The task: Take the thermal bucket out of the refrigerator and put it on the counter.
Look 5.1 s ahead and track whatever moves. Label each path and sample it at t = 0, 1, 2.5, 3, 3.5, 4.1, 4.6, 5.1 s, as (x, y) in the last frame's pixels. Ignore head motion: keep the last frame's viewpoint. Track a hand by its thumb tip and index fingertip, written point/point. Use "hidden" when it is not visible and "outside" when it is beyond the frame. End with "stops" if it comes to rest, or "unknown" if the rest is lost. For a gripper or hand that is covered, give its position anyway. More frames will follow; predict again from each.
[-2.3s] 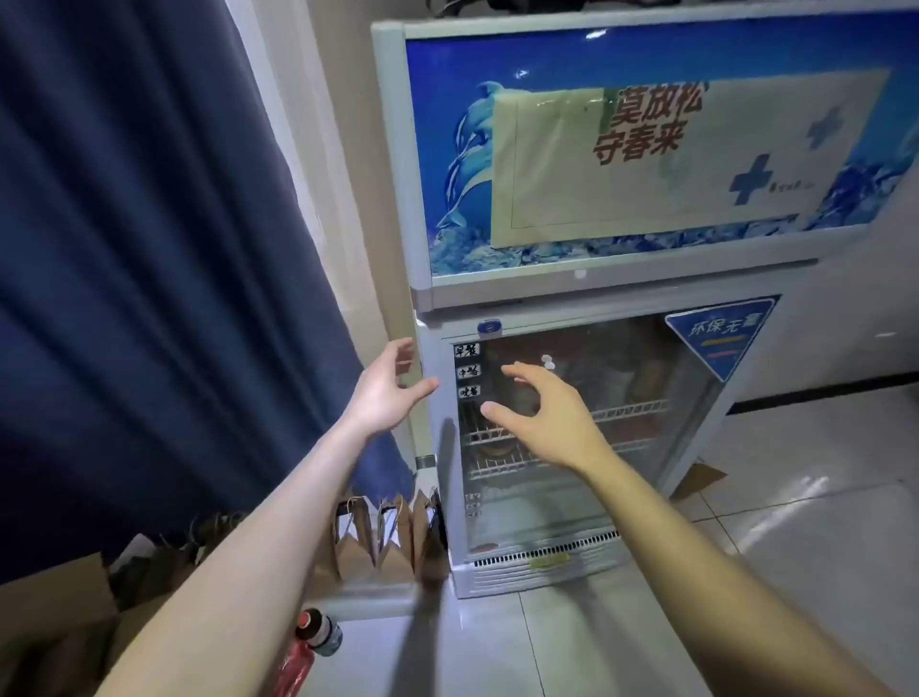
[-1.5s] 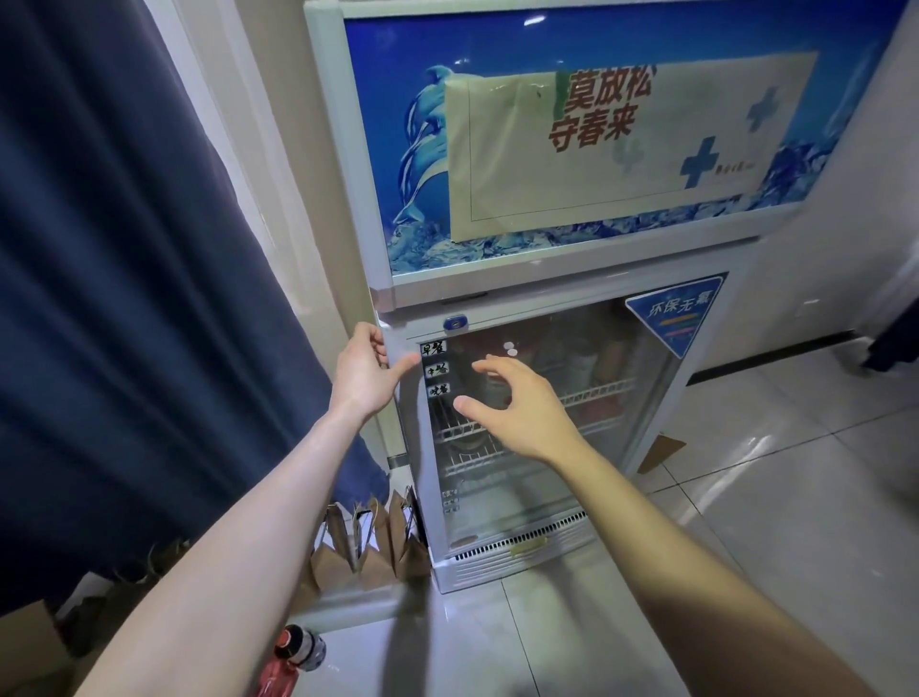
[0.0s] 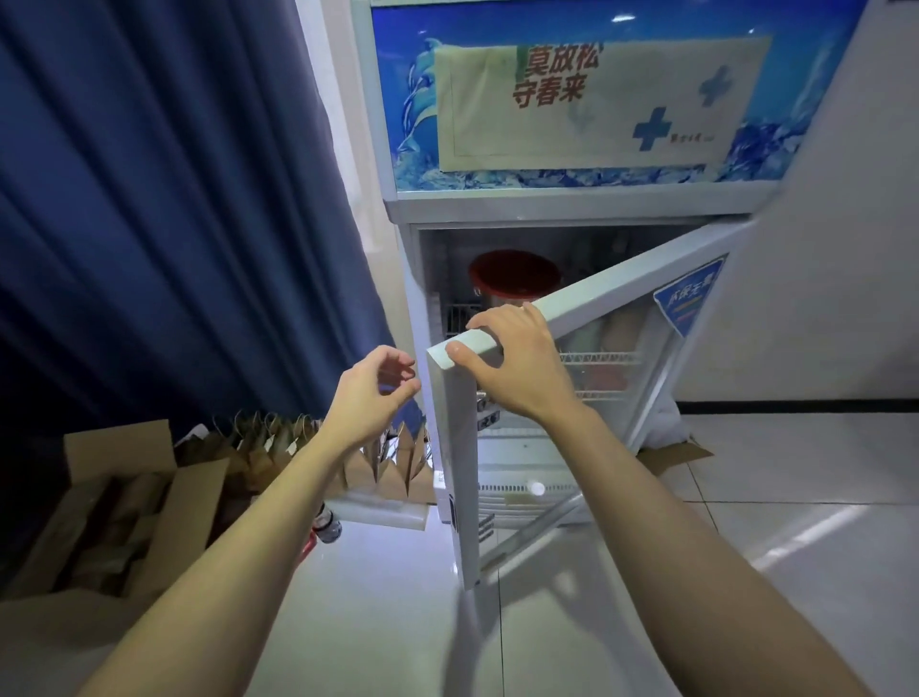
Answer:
glass refrigerator door with white frame: (574, 400) (728, 546) (799, 455) stops
left hand: (416, 382)/(412, 367) (634, 473)/(635, 454) (559, 403)/(557, 367) (466, 343)/(461, 326) (492, 296)/(479, 290) (487, 285)/(477, 281) (486, 272)/(473, 268) (484, 268)/(475, 264)
right hand: (457, 340)/(473, 336) (758, 501)/(732, 484) (663, 415)/(666, 370) (540, 354)/(551, 329) (543, 297)/(547, 283) (545, 278)/(553, 271) (543, 273)/(554, 268) (533, 274)/(548, 270)

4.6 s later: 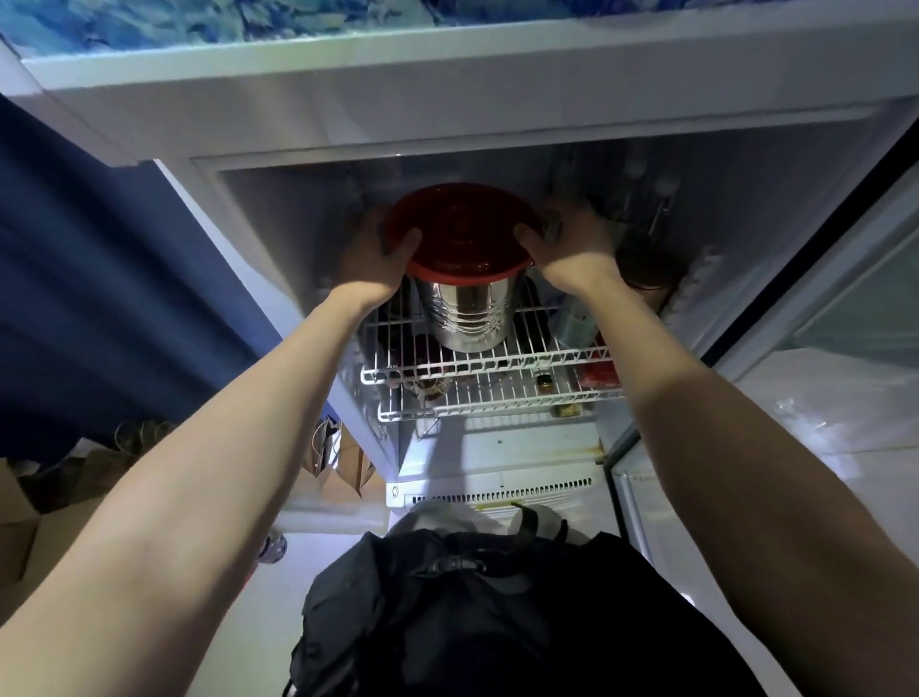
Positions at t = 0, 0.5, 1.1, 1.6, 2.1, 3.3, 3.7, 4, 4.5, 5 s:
steel thermal bucket with red lid: (464, 267) (466, 266) (467, 268) (461, 266) (455, 274) (456, 479) (541, 635) outside outside hidden
left hand: (417, 230)/(396, 221) (414, 219)/(401, 210) (433, 231)/(404, 215) (424, 232)/(397, 200) (414, 235)/(387, 202) (398, 457)/(382, 392) (485, 623)/(467, 513) outside unknown
right hand: (515, 228)/(533, 214) (498, 228)/(522, 214) (507, 234)/(529, 205) (473, 242)/(520, 201) (469, 244)/(516, 216) (466, 514)/(551, 420) outside/(691, 621) outside unknown

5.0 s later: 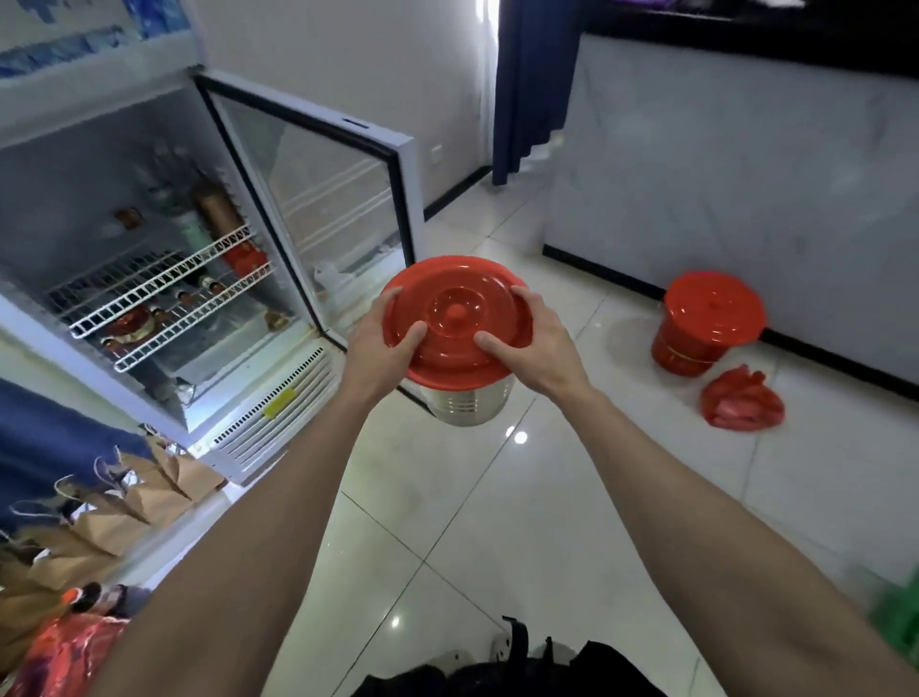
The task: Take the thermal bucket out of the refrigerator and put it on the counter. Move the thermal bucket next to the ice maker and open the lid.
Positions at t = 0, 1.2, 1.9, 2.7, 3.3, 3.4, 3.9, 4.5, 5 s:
steel thermal bucket with red lid: (459, 341) (655, 251) (735, 146) outside outside outside outside stops
left hand: (423, 323)/(403, 288) (640, 219)/(624, 192) (725, 114)/(716, 96) outside outside outside outside outside outside
right hand: (476, 333)/(512, 287) (688, 235)/(722, 209) (770, 115)/(799, 106) outside outside outside outside outside outside

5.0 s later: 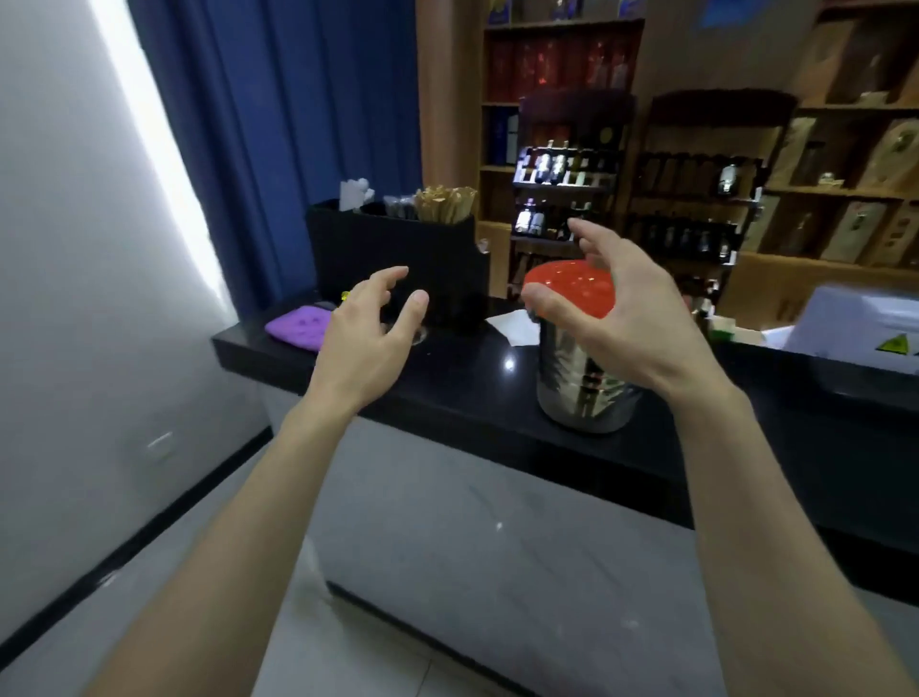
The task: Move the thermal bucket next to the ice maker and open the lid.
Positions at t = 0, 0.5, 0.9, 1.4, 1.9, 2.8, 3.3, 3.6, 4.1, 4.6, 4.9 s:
left hand: (421, 291)/(406, 264) outside unknown
right hand: (531, 286)/(576, 215) outside unknown

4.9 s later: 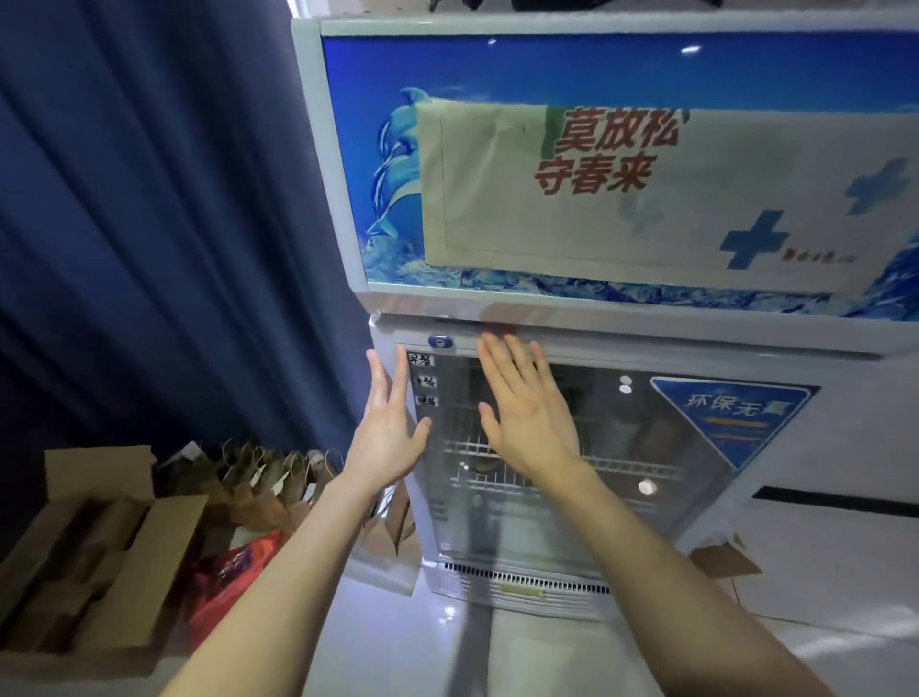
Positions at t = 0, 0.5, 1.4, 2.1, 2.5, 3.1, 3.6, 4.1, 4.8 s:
left hand: (429, 414)/(397, 343) (406, 401)/(408, 375) outside unknown
right hand: (486, 399)/(491, 340) (483, 407)/(489, 351) outside unknown

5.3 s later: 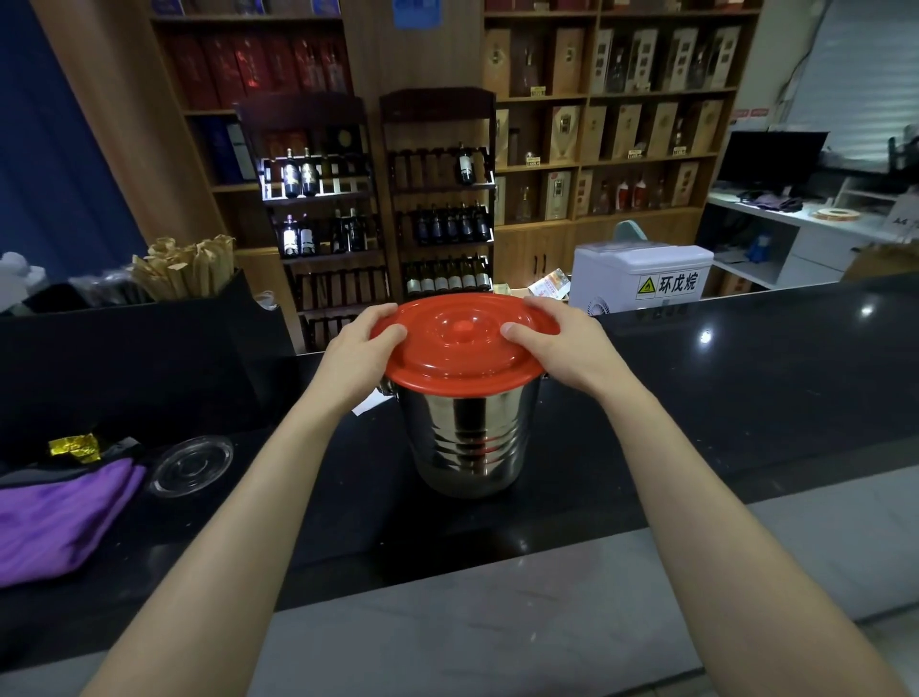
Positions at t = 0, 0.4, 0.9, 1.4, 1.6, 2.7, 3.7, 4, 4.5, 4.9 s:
steel thermal bucket with red lid: (465, 394) (465, 393) (439, 395) (220, 526) (38, 660) hidden outside outside outside outside
left hand: (402, 322)/(400, 303) (403, 324)/(395, 301) (368, 333)/(356, 303) (59, 510)/(37, 455) outside unknown
right hand: (503, 321)/(527, 292) (506, 325)/(535, 316) (485, 329)/(503, 289) (244, 449)/(278, 373) outside/(99, 458) unknown

